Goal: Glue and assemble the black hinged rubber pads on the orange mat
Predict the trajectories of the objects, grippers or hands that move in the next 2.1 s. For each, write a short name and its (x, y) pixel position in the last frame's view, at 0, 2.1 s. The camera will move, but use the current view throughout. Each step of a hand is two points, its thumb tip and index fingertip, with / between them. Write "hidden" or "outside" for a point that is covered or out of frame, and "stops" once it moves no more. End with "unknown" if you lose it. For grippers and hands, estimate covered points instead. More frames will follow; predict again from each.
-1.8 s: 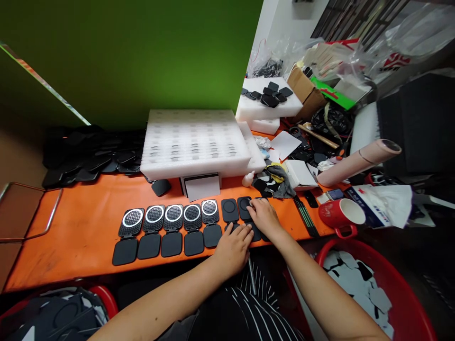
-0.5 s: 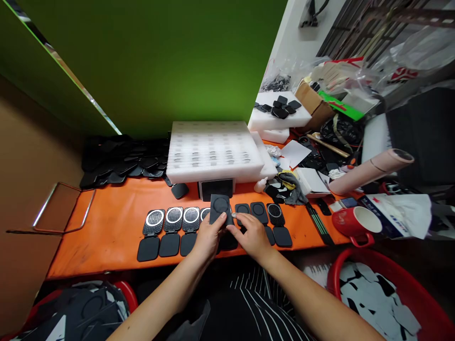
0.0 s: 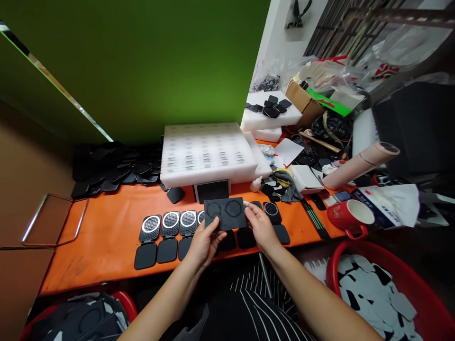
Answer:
yellow and grey cloth: (283, 184) (208, 221)
left hand: (220, 218)/(218, 216) (210, 219)/(234, 217)
right hand: (244, 208)/(241, 203) (208, 228)/(199, 213)

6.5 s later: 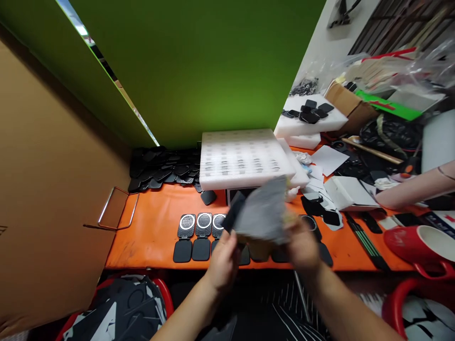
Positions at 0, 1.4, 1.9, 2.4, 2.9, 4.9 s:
black two-ring adhesive sheet: (233, 212) (220, 163) stops
yellow and grey cloth: hidden (314, 229) (316, 232) (317, 232) (316, 232) (229, 241)
left hand: (235, 230)/(245, 221) (237, 204)/(232, 200) (238, 209)/(235, 193) (237, 207)/(236, 192) (237, 207)/(237, 191) (222, 242)/(232, 231)

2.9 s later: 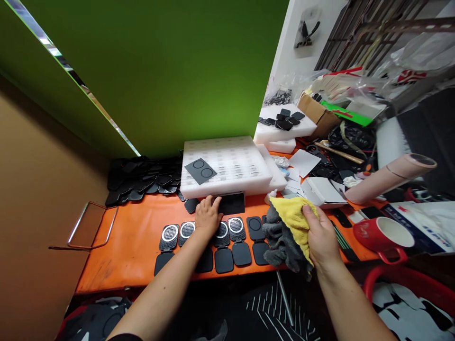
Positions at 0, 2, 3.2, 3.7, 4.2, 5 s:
yellow and grey cloth: (289, 232) (203, 247) (235, 209) (267, 230) (282, 207) (304, 170)
black two-ring adhesive sheet: (230, 203) hidden (218, 254) (214, 244) (222, 248) (232, 273)
left hand: (220, 213)/(220, 198) (201, 251)/(212, 239) (199, 239)/(217, 226) (189, 227)/(210, 217) (219, 243)/(221, 237) (239, 264)/(240, 258)
right hand: (305, 204)/(298, 205) (202, 281)/(198, 256) (245, 191)/(234, 192) (269, 198)/(249, 204) unknown

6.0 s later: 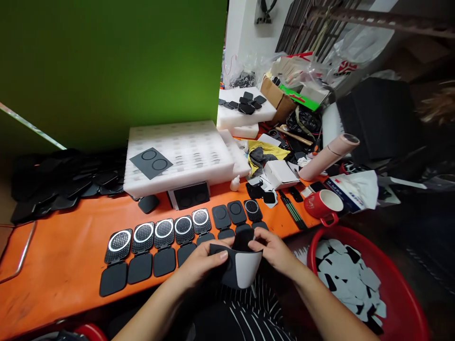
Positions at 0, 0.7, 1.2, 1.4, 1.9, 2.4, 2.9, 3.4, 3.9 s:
black two-ring adhesive sheet: (236, 265) (268, 252) (268, 253) (268, 253) (267, 253) (266, 252) (265, 252) (249, 235) (208, 265)
black square rubber pad with ring: (244, 239) (255, 209) stops
left hand: (229, 254)/(233, 258) (267, 254)/(267, 251) (265, 252)/(267, 250) (265, 251)/(267, 249) (264, 251)/(267, 249) (263, 250)/(266, 248) (262, 249)/(266, 248) (243, 232)/(245, 229) (203, 251)/(205, 259)
right hand: (250, 239)/(254, 243) (260, 211)/(264, 213) (259, 211)/(265, 212) (259, 210)/(264, 212) (258, 211)/(262, 212) (258, 210)/(261, 211) (257, 209)/(261, 213) (257, 208)/(254, 209) (223, 242)/(225, 244)

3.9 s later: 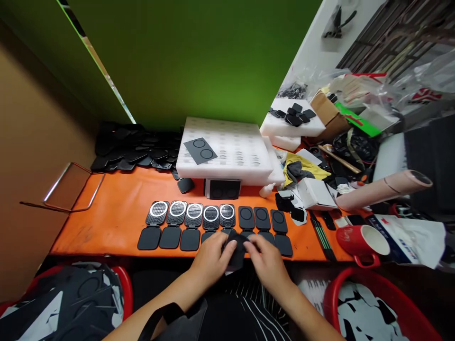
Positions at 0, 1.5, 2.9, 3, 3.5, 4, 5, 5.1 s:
black two-ring adhesive sheet: (234, 256) (233, 259) (234, 276) (223, 280) hidden hidden hidden hidden
black square rubber pad with ring: (237, 242) (225, 212) stops
black two-ring adhesive sheet: (220, 189) (220, 189) (220, 189) (220, 189) (221, 190) (225, 190) (203, 207) (197, 208)
left hand: (232, 241)/(231, 249) (227, 252)/(229, 255) (223, 268)/(226, 269) (216, 277)/(224, 272) (210, 240)/(217, 228) (211, 211)/(213, 201) (190, 195)/(212, 190) (183, 193)/(207, 188)
right hand: (253, 240)/(252, 242) (232, 215)/(232, 209) (237, 195)/(238, 195) (237, 192)/(241, 189) (234, 190)/(237, 194) (239, 193)/(240, 200) (169, 269)/(181, 219) (168, 301)/(170, 249)

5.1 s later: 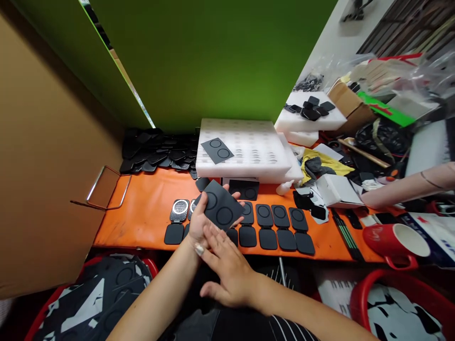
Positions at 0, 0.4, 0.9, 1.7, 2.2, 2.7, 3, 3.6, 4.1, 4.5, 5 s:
black two-ring adhesive sheet: (223, 206) (232, 221) (236, 233) (242, 251) (243, 262) (244, 257) (243, 255) stops
black square rubber pad with ring: hidden hidden hidden hidden (241, 242) (237, 202) (242, 200) (228, 213) stops
left hand: (205, 192)/(227, 187) (211, 197)/(247, 208) (244, 242)/(245, 224) (237, 248)/(241, 248) (235, 263)/(237, 264) (237, 257)/(243, 257) (237, 254)/(241, 254) stops
right hand: (200, 291)/(197, 245) (248, 206)/(244, 204) (227, 233)/(223, 208) (255, 231)/(253, 239) (248, 239)/(245, 237) (242, 204)/(247, 207) (244, 204)/(248, 207) (232, 215)/(235, 218) (232, 215)/(235, 219) (231, 216)/(234, 218) (231, 212)/(236, 214)

